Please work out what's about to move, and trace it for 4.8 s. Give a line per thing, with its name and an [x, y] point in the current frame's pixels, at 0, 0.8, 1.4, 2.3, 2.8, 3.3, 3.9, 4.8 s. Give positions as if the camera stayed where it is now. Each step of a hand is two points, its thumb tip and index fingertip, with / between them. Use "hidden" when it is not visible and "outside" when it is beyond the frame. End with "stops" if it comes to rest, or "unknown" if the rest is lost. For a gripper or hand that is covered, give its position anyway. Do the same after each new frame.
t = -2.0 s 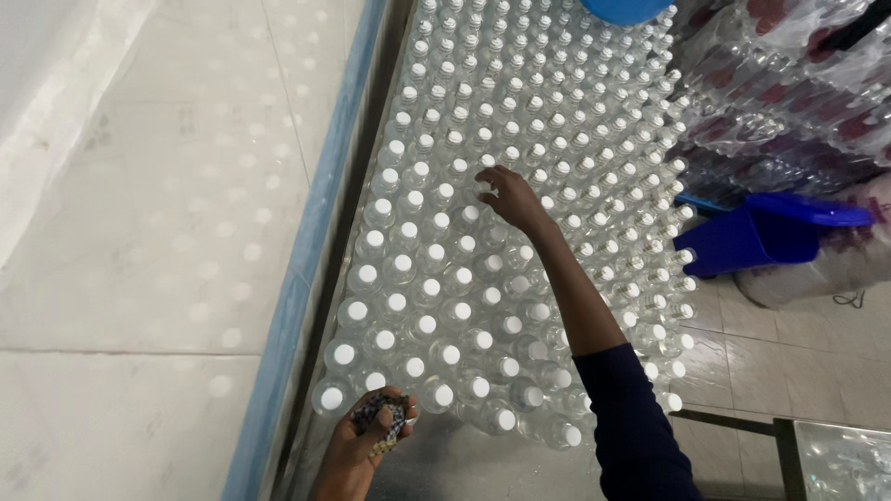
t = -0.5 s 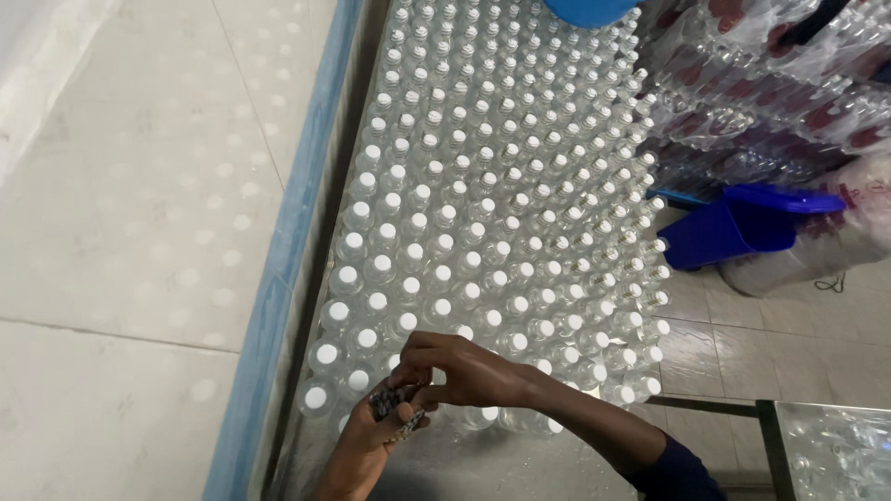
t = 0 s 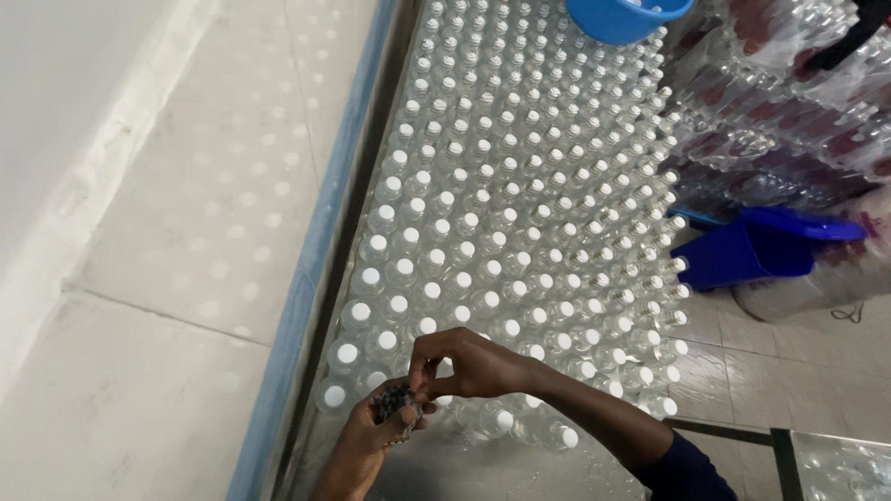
bundle of patterned plastic cap seals: [397, 411] [360, 415] [362, 414] [364, 395] [415, 406] [408, 404] [393, 414] [392, 415]
clear plastic cap seal: [416, 391] [397, 144] [403, 148] hidden hidden hidden hidden hidden
left hand: [413, 406]/[419, 384] [371, 410]/[378, 391] [370, 406]/[379, 391] [369, 389]/[378, 370] [432, 395]/[430, 379] [420, 397]/[425, 379] [405, 405]/[411, 389] [402, 406]/[409, 392]
right hand: [417, 399]/[413, 388] [396, 138]/[391, 130] [407, 148]/[396, 140] [392, 179]/[384, 157] [442, 391]/[432, 373] [507, 225]/[511, 205] stops

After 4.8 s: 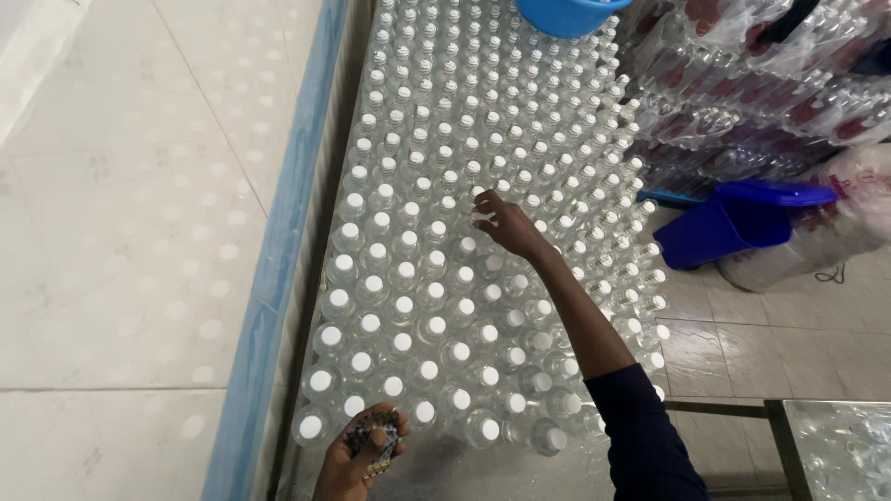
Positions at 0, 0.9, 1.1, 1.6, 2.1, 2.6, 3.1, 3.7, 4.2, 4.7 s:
bundle of patterned plastic cap seals: [372, 438] [424, 426] [441, 439] [446, 447] [453, 443] [470, 432] [476, 435] [501, 438] [515, 452] [505, 454]
clear plastic cap seal: hidden hidden hidden [482, 407] [551, 266] [557, 283] [551, 279] hidden hidden hidden
clear plastic cap seal: hidden hidden hidden hidden hidden hidden hidden [543, 421] [675, 330] [676, 330]
left hand: [381, 427]/[389, 411] [431, 411]/[443, 390] [457, 431]/[465, 412] [456, 433]/[467, 416] [460, 433]/[461, 418] [481, 428]/[484, 408] [488, 430]/[490, 410] [521, 433]/[519, 412] [540, 448]/[537, 430] [527, 448]/[525, 429]
right hand: [474, 225]/[476, 204] [453, 426]/[437, 396] [475, 437]/[460, 415] [485, 400]/[478, 382] [550, 263]/[550, 254] [547, 288]/[553, 279] [544, 290]/[545, 271] [532, 437]/[516, 414] [676, 331]/[681, 322] [681, 326]/[679, 321]

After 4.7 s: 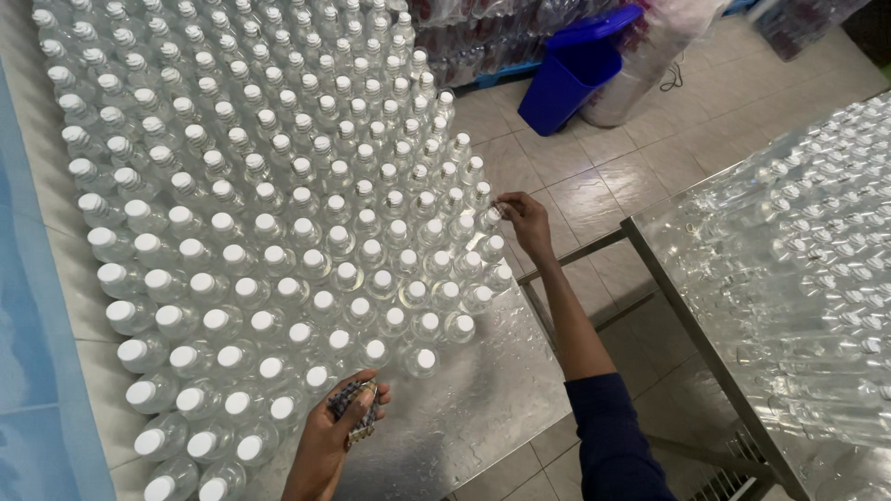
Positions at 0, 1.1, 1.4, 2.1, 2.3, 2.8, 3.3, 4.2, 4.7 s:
bundle of patterned plastic cap seals: [355, 409] [357, 406] [359, 405] [384, 396] [407, 408] [397, 405] [377, 406] [361, 402] [363, 397]
clear plastic cap seal: hidden hidden hidden hidden hidden [432, 355] [474, 202] [469, 220] [464, 220]
left hand: [369, 394]/[374, 374] [368, 393]/[372, 374] [371, 389]/[375, 371] [395, 382]/[402, 364] [424, 398]/[431, 375] [413, 385]/[420, 373] [386, 386]/[395, 380] [366, 383]/[378, 376] [371, 378]/[382, 373]
right hand: [500, 203]/[498, 199] [491, 224]/[495, 210] [490, 225]/[489, 206] [479, 281]/[480, 269] [425, 399]/[416, 385] [442, 352]/[438, 338] [470, 206]/[468, 194] [463, 231]/[460, 216] [462, 236]/[455, 205]

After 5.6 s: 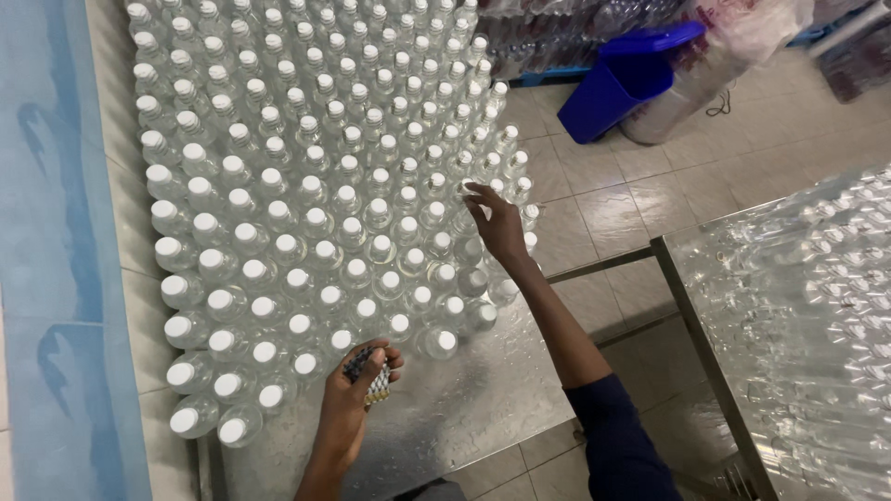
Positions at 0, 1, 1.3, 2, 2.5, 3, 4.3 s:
bundle of patterned plastic cap seals: [369, 373] [364, 380] [369, 378] [373, 379] [403, 378] [403, 360] [361, 376]
clear plastic cap seal: [469, 193] [471, 214] [472, 215] [472, 214] hidden hidden hidden
left hand: [380, 354]/[388, 346] [376, 359]/[382, 352] [380, 359]/[388, 350] [384, 359]/[392, 351] [412, 358]/[418, 338] [418, 356]/[421, 339] [372, 362]/[381, 346]
right hand: [467, 202]/[465, 187] [466, 225]/[463, 209] [472, 227]/[463, 205] [478, 230]/[462, 208] [411, 365]/[398, 347] [417, 363]/[408, 332] [433, 208]/[432, 197]

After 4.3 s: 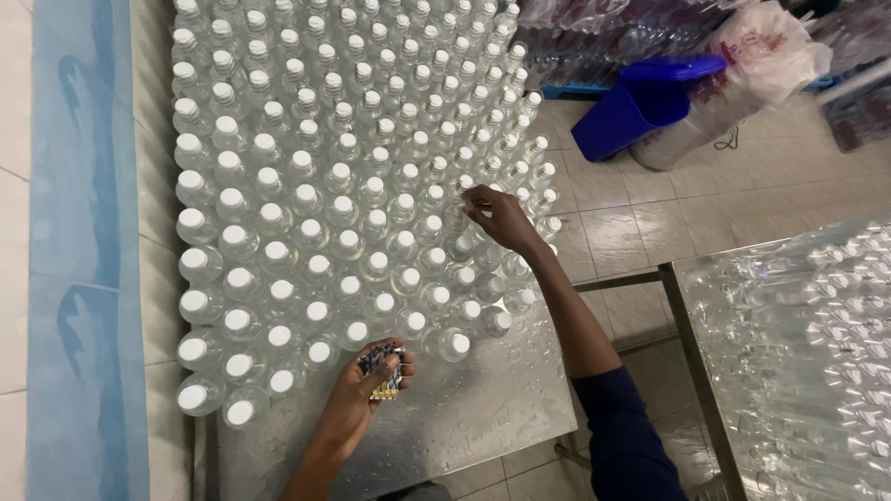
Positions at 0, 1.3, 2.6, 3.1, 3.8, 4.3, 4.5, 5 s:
bundle of patterned plastic cap seals: [381, 372] [380, 363] [356, 364] [358, 369] [363, 372] [352, 368] [344, 373] [338, 373]
clear plastic cap seal: hidden [395, 340] [434, 212] [437, 232] hidden hidden hidden hidden
clear plastic cap seal: hidden hidden hidden hidden hidden [394, 231] [396, 185] [407, 202]
left hand: [395, 359]/[402, 344] [386, 350]/[396, 339] [362, 350]/[371, 341] [360, 354]/[369, 340] [364, 353]/[385, 342] [354, 351]/[372, 346] [344, 356]/[363, 347] [336, 356]/[357, 346]
right hand: [463, 210]/[462, 198] [397, 345]/[391, 332] [432, 212]/[430, 201] [435, 242]/[428, 218] [373, 343]/[362, 328] [397, 235]/[395, 218] [394, 188]/[388, 172] [399, 210]/[403, 205]

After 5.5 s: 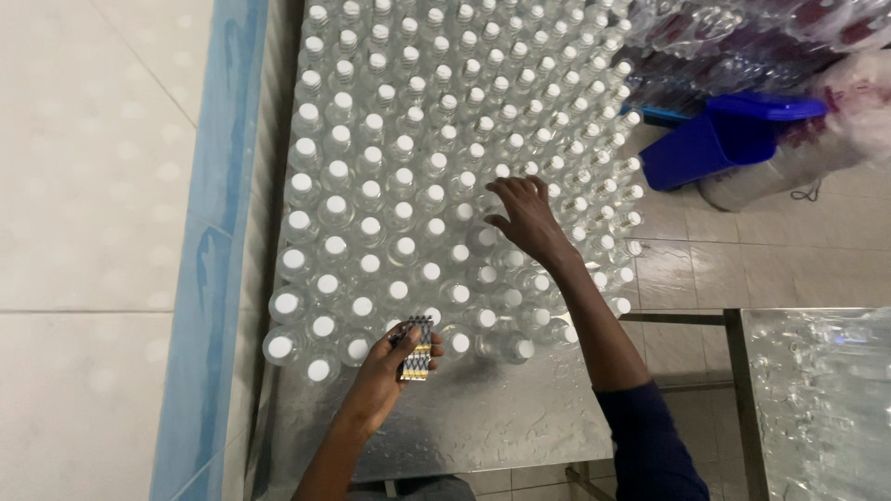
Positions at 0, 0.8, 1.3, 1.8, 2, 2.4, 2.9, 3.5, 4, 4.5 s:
bundle of patterned plastic cap seals: [414, 348] [415, 343] [403, 347] [402, 348] [401, 349] [409, 342] [405, 344] [391, 349] [387, 350] [389, 340]
clear plastic cap seal: hidden [455, 208] [471, 177] [466, 182] [465, 181] hidden hidden hidden hidden hidden
clear plastic cap seal: hidden hidden hidden hidden hidden hidden [435, 209] [440, 161] [431, 164] hidden
left hand: [417, 332]/[431, 324] [418, 327]/[435, 323] [406, 330]/[422, 323] [405, 331]/[422, 324] [404, 331]/[419, 325] [413, 322]/[433, 316] [413, 327]/[426, 319] [396, 332]/[411, 330] [393, 333]/[408, 330] [391, 327]/[413, 317]
right hand: [486, 221]/[486, 188] [464, 211]/[459, 191] [468, 187]/[469, 174] [467, 189]/[458, 174] [467, 194]/[455, 170] [418, 321]/[409, 303] [441, 214]/[436, 191] [434, 166]/[438, 163] [429, 171]/[426, 161] [401, 319]/[387, 300]

